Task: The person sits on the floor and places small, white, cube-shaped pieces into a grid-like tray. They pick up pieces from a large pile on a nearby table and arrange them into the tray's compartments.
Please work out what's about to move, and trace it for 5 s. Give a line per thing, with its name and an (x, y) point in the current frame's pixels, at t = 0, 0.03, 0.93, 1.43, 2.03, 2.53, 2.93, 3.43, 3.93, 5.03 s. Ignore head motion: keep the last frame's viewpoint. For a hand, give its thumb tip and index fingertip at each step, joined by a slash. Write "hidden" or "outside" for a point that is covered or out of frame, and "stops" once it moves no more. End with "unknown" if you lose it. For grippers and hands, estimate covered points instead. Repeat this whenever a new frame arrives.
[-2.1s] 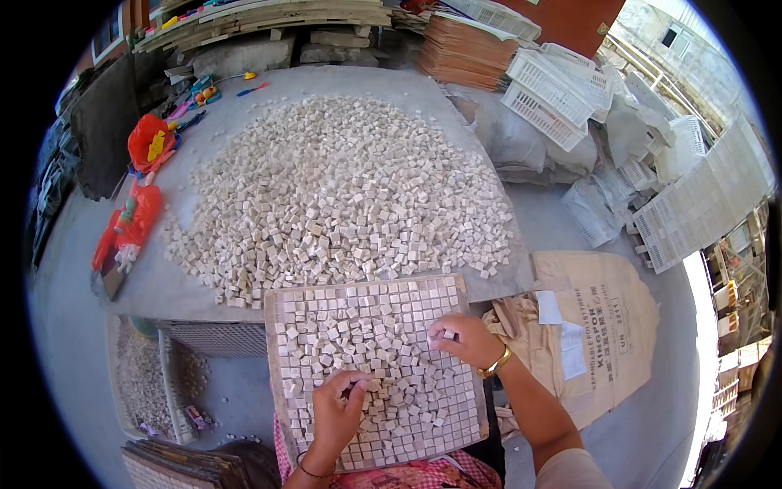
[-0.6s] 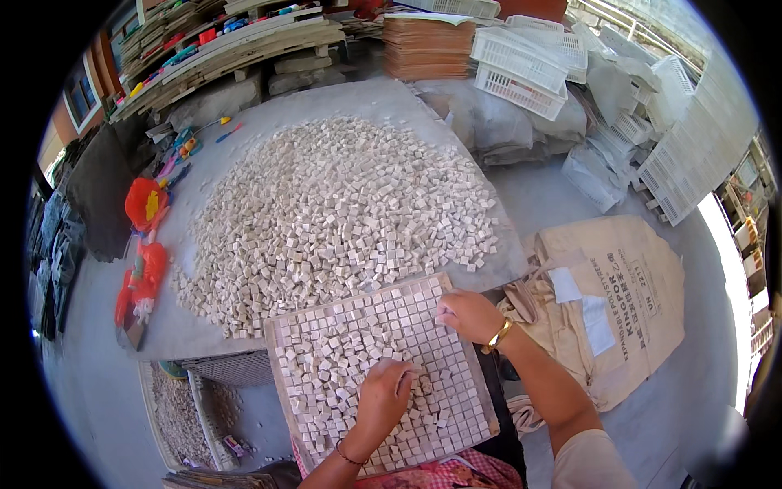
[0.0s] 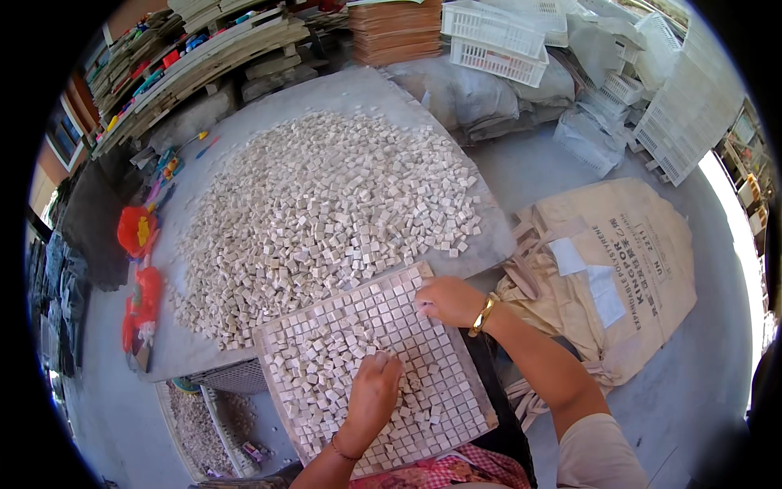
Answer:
small white stone cubes: (423, 307) (422, 308) (441, 328) (456, 309) (445, 322) (450, 345) (441, 370) (437, 368) (427, 378) (416, 400)
left hand: (398, 373)/(398, 370) (398, 374)/(398, 371) (350, 424)/(350, 421) (346, 426)/(347, 422) (356, 424)/(357, 419) (349, 429)/(360, 427) (353, 433)/(364, 429) (394, 442)/(399, 436) (412, 448)/(416, 443) (354, 431)/(358, 431)
right hand: (422, 313)/(425, 310) (421, 313)/(424, 309) (428, 337)/(431, 330) (447, 317)/(449, 311) (443, 322)/(444, 319) (441, 356)/(440, 345) (439, 374)/(438, 366) (436, 371)/(436, 364) (423, 384)/(424, 373) (416, 407)/(416, 396)

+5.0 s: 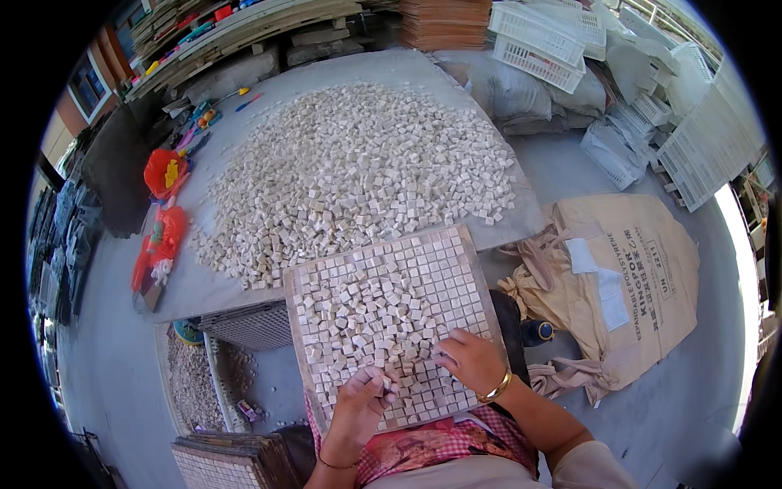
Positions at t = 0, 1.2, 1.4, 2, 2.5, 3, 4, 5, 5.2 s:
handful of small white stone cubes: (382, 389) (405, 397) (407, 398) (402, 394) stops
small white stone cubes: (440, 355) (457, 343) (485, 292) (478, 255) (478, 253) (478, 256) (469, 264) (479, 259) (480, 255)
left hand: (380, 376)/(383, 378) (409, 388)/(421, 383) (406, 386)/(417, 383) stops
right hand: (439, 362)/(441, 350) (445, 346)/(445, 344) (475, 296)/(475, 299) (475, 253)/(475, 256) (468, 258)/(470, 254) (470, 261)/(471, 256) (470, 265)/(472, 262) (464, 264)/(474, 258) (469, 258)/(474, 257)

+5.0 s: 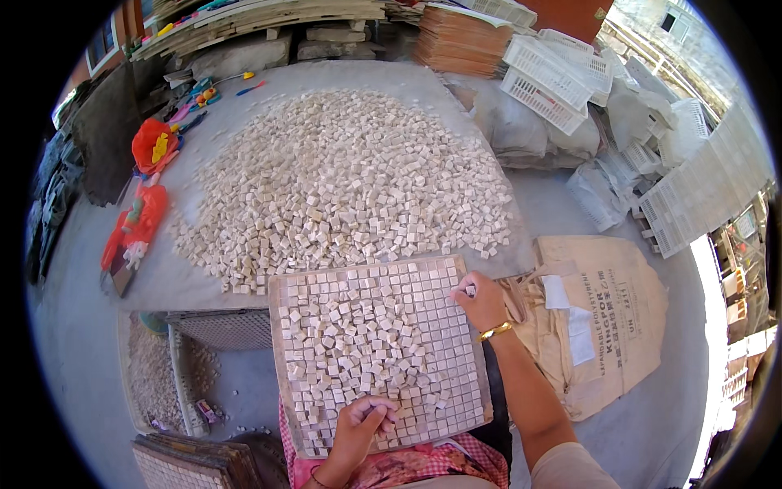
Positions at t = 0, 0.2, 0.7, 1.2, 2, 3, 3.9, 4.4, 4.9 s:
handful of small white stone cubes: (380, 417) (381, 415) hidden hidden (378, 323) (362, 318) (367, 299) hidden hidden
small white stone cubes: (468, 290) (470, 286) (427, 355) (437, 355) hidden (406, 308) (407, 306) (431, 297) (437, 287)
left hand: (382, 407)/(394, 406) (384, 406)/(393, 404) (406, 350)/(407, 345) (407, 329)/(406, 327) (389, 326)/(391, 314) (363, 299)/(365, 299) (375, 285)/(375, 284) (394, 301)/(391, 294) (390, 307)/(394, 300)
right hand: (453, 293)/(463, 289) (460, 289)/(464, 288) (430, 359)/(432, 353) (427, 362)/(429, 356) (405, 329)/(407, 325) (403, 313)/(406, 308) (408, 312)/(408, 305) (414, 306)/(419, 296) (439, 285)/(433, 287)

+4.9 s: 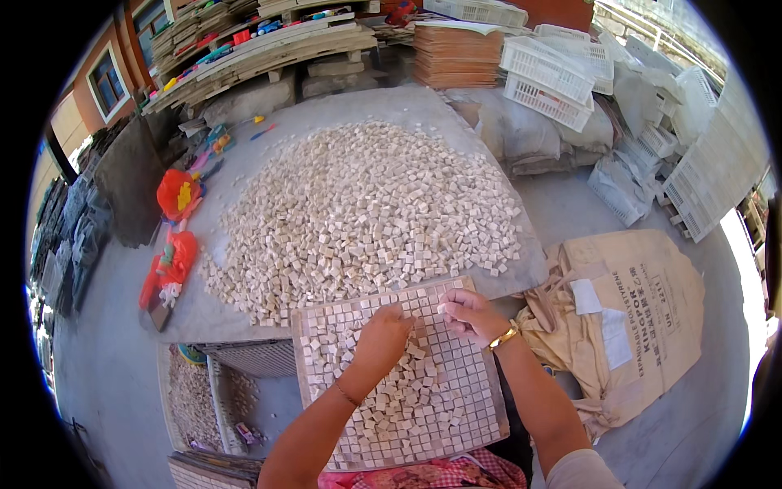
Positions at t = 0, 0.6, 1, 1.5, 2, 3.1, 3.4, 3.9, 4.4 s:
handful of small white stone cubes: hidden hidden (354, 328) (371, 401) (360, 413) stops
small white stone cubes: (445, 309) (438, 312) (418, 313) (450, 303) (427, 294) (440, 303) (428, 300) (448, 299) (441, 308)
left hand: (404, 331)/(408, 324) (401, 333)/(407, 325) (346, 310)/(359, 321) (365, 381)/(378, 382) (354, 395)/(365, 397) stops
right hand: (446, 308)/(442, 309) (428, 301)/(426, 309) (421, 318)/(424, 309) (442, 282)/(444, 295) (416, 305)/(423, 301) (432, 296)/(432, 304) (420, 305)/(422, 299) (442, 286)/(442, 288) (434, 315)/(435, 303)

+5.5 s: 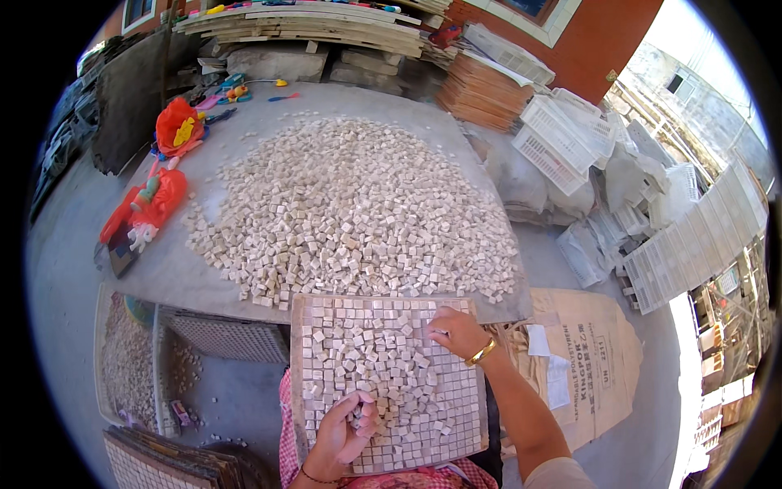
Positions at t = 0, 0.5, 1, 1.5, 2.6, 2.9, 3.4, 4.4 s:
handful of small white stone cubes: (357, 414) (356, 416) (357, 416) (390, 421) hidden hidden hidden hidden
left hand: (352, 395)/(365, 399) (351, 395)/(365, 399) (353, 396)/(366, 401) (385, 396)/(408, 400) (125, 338)/(142, 335) (369, 345)/(371, 339) (398, 335)/(399, 323) (410, 334)/(411, 328)
right hand: (430, 337)/(429, 331) (428, 325)/(428, 321) (440, 341)/(439, 334) (434, 345)/(437, 337) (471, 423)/(470, 415) (462, 419)/(462, 410) (457, 421)/(451, 415) (461, 414)/(457, 408)

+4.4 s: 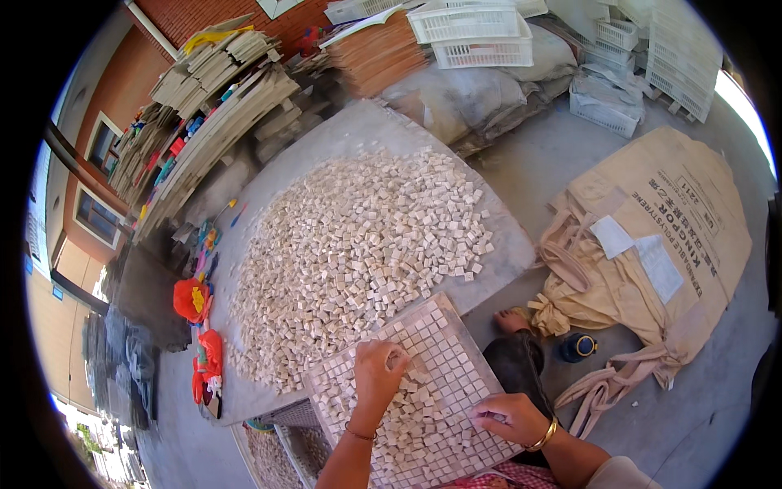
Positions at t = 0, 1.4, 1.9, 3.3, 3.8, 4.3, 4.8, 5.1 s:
left hand: (404, 359)/(399, 354) (393, 345)/(392, 342) (369, 344)/(370, 339) (394, 346)/(389, 338) (388, 350)/(384, 347) (402, 361)/(401, 358) (411, 367)/(410, 359) (381, 368)/(385, 366)
right hand: (477, 423)/(474, 416) (479, 420)/(476, 415) (479, 419)/(476, 412) (481, 416)/(478, 411) (479, 419)/(478, 413) (468, 428)/(468, 422) (464, 429)/(464, 425) (439, 385)/(432, 372)

